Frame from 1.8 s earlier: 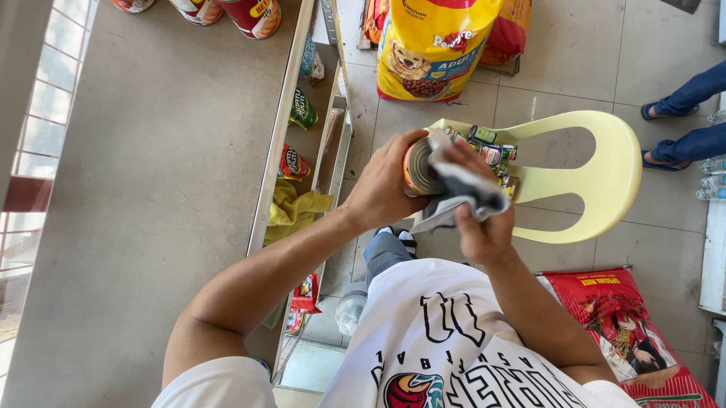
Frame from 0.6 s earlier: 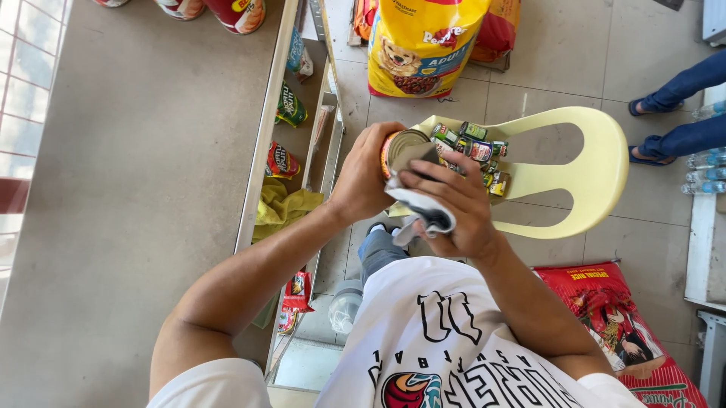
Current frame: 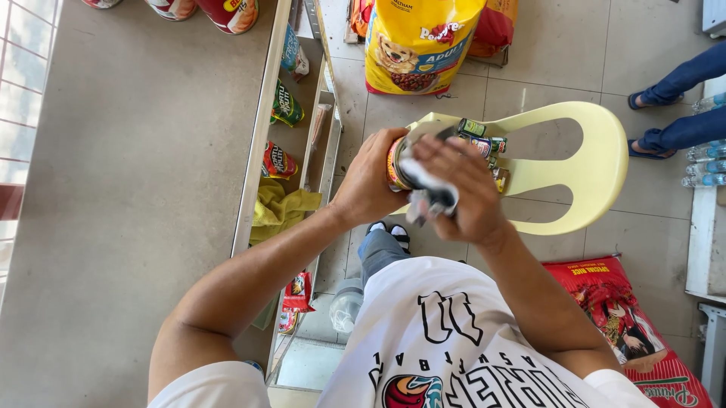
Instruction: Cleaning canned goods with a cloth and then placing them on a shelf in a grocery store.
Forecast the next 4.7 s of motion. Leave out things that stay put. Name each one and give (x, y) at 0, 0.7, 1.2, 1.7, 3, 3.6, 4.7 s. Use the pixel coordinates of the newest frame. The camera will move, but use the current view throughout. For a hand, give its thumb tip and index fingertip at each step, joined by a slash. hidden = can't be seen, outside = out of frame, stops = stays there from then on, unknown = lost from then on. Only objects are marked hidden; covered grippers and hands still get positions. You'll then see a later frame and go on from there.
orange-labelled beef loaf can: (402, 165) (402, 167) (401, 158) (409, 177) (406, 174) (417, 173) (349, 93)
white and grey cleaning cloth: (429, 187) (434, 194) (435, 208) (448, 178) (431, 189) (465, 184) (498, 222)
left hand: (406, 192)/(409, 136) (410, 196)/(411, 139) (407, 197)/(404, 137) (408, 205)/(416, 148) (409, 204)/(416, 148) (417, 214)/(417, 147) (361, 104)/(324, 75)
right hand: (417, 207)/(412, 166) (432, 217)/(426, 163) (422, 224)/(413, 185) (439, 187)/(434, 150) (425, 211)/(418, 176) (463, 198)/(456, 154) (506, 206)/(503, 214)

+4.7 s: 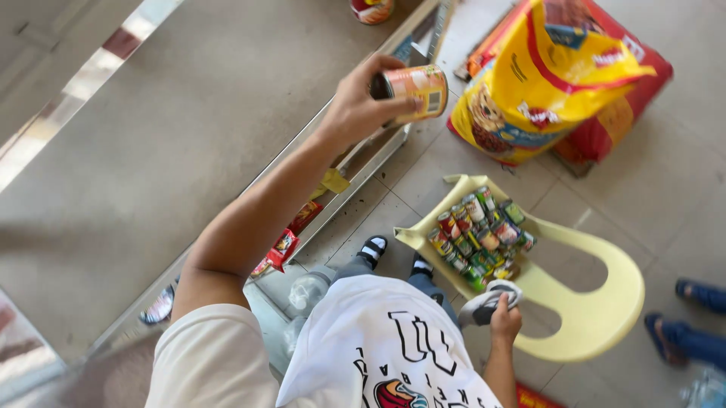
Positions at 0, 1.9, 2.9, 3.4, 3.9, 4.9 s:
orange-labelled beef loaf can: (412, 93) (265, 63) outside outside (397, 4) (397, 4)
white and grey cleaning cloth: (489, 303) hidden hidden hidden hidden (474, 356)
blue and red corned beef can: (506, 232) (506, 232) (506, 232) (506, 232) (506, 232) (525, 260)
left hand: (415, 108)/(401, 67) (276, 81)/(207, 18) outside (204, 1)/outside (441, 131)/(436, 113) (522, 256)/(525, 248)

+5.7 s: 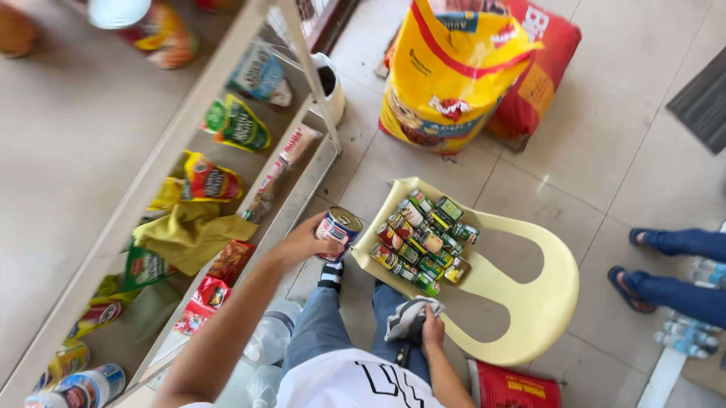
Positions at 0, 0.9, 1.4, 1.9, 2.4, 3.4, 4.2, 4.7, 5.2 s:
white and grey cleaning cloth: (410, 320) (371, 271) (381, 242) (364, 262) (400, 258) (398, 279) (395, 279) (367, 278) (381, 271)
blue and red corned beef can: (337, 232) (365, 240) (371, 249) (357, 246) (376, 259) (374, 269) (370, 272) (355, 263) (360, 265)
left hand: (341, 248)/(346, 224) (370, 227)/(379, 240) (363, 221)/(383, 234) (362, 213)/(380, 226) (372, 230)/(385, 251) (378, 243)/(384, 258) (374, 257)/(369, 272) (367, 254)/(381, 256) (371, 245)/(369, 260)
right hand: (430, 306)/(422, 314) (347, 280)/(382, 226) (355, 251)/(381, 211) (339, 286)/(380, 214) (370, 261)/(417, 222) (360, 292)/(411, 242) (368, 279)/(408, 248) (337, 305)/(392, 243) (358, 280)/(398, 243)

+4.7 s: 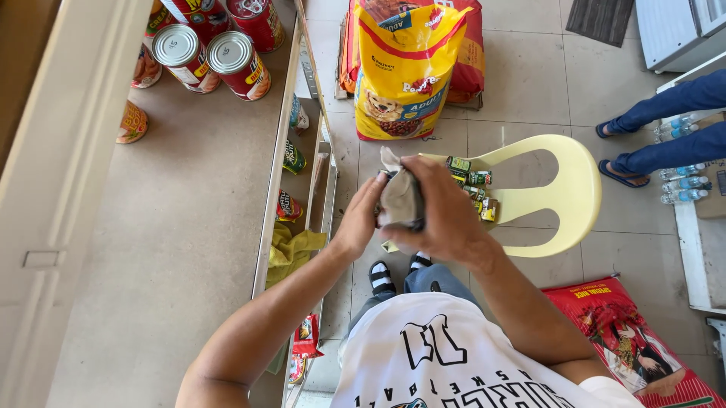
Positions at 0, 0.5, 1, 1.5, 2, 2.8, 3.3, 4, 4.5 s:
white and grey cleaning cloth: (400, 196) (408, 189) (401, 200) (417, 184) (423, 173) (416, 167) (415, 181) (429, 167) (400, 192)
blue and red corned beef can: (383, 206) (387, 210) (385, 205) (399, 213) (406, 209) (406, 200) (397, 213) (406, 204) (406, 204)
right hand: (386, 231)/(408, 158) (393, 205)/(412, 161) (389, 228)/(406, 166) (396, 205)/(416, 160) (413, 187)/(422, 152) (410, 184)/(414, 146) (399, 200)/(411, 152) (406, 205)/(429, 144) (390, 239)/(396, 157)

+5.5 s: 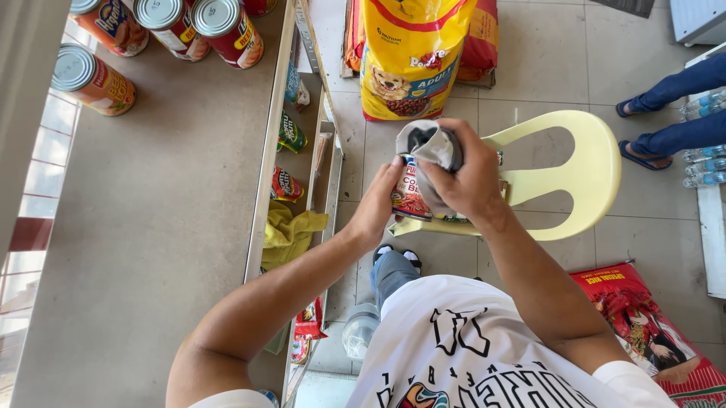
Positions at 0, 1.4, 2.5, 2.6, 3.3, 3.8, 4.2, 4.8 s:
white and grey cleaning cloth: (431, 154) (428, 150) (416, 170) (428, 152) (421, 161) (408, 175) (400, 186) (412, 159)
blue and red corned beef can: (412, 189) (413, 186) (399, 187) (415, 192) (399, 180) (398, 185) (398, 190) (397, 195)
left hand: (398, 155)/(409, 172) (393, 161)/(411, 161) (398, 159)/(411, 162) (404, 162)/(414, 169) (394, 161)/(409, 159) (394, 160)/(401, 153) (391, 162)/(405, 163) (379, 154)/(406, 161)
right hand: (413, 170)/(428, 126) (409, 164)/(422, 125) (399, 191)/(412, 136) (417, 170)/(422, 131) (400, 185)/(419, 122) (389, 204)/(403, 142) (387, 223)/(395, 138) (397, 176)/(411, 124)

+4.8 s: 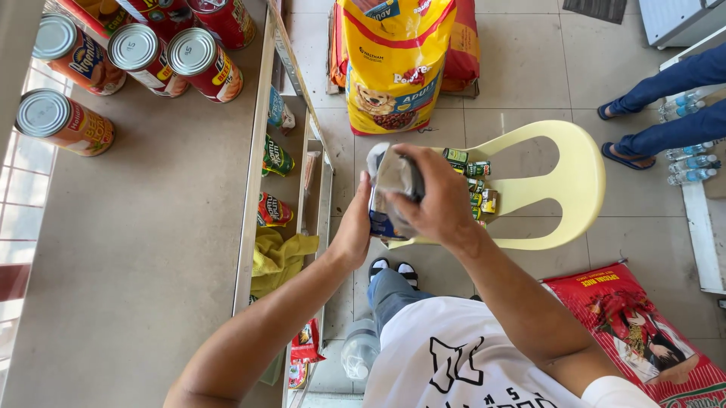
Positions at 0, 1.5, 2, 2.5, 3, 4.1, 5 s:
white and grey cleaning cloth: (396, 181) (401, 173) (380, 194) (389, 192) (422, 173) (415, 209) (419, 184)
blue and red corned beef can: (385, 215) (381, 205) (386, 207) (392, 209) (398, 211) (387, 233) (398, 221)
left hand: (365, 176)/(392, 180) (344, 168)/(387, 179) (354, 182)/(372, 186) (364, 173)/(382, 180) (384, 186)/(402, 189) (381, 202)/(394, 196) (384, 195)/(399, 194)
right hand: (382, 198)/(392, 148) (385, 200)/(401, 147) (363, 232)/(383, 156) (371, 223)/(393, 148) (402, 191)/(421, 150) (403, 238)/(418, 164) (404, 217)/(420, 164)

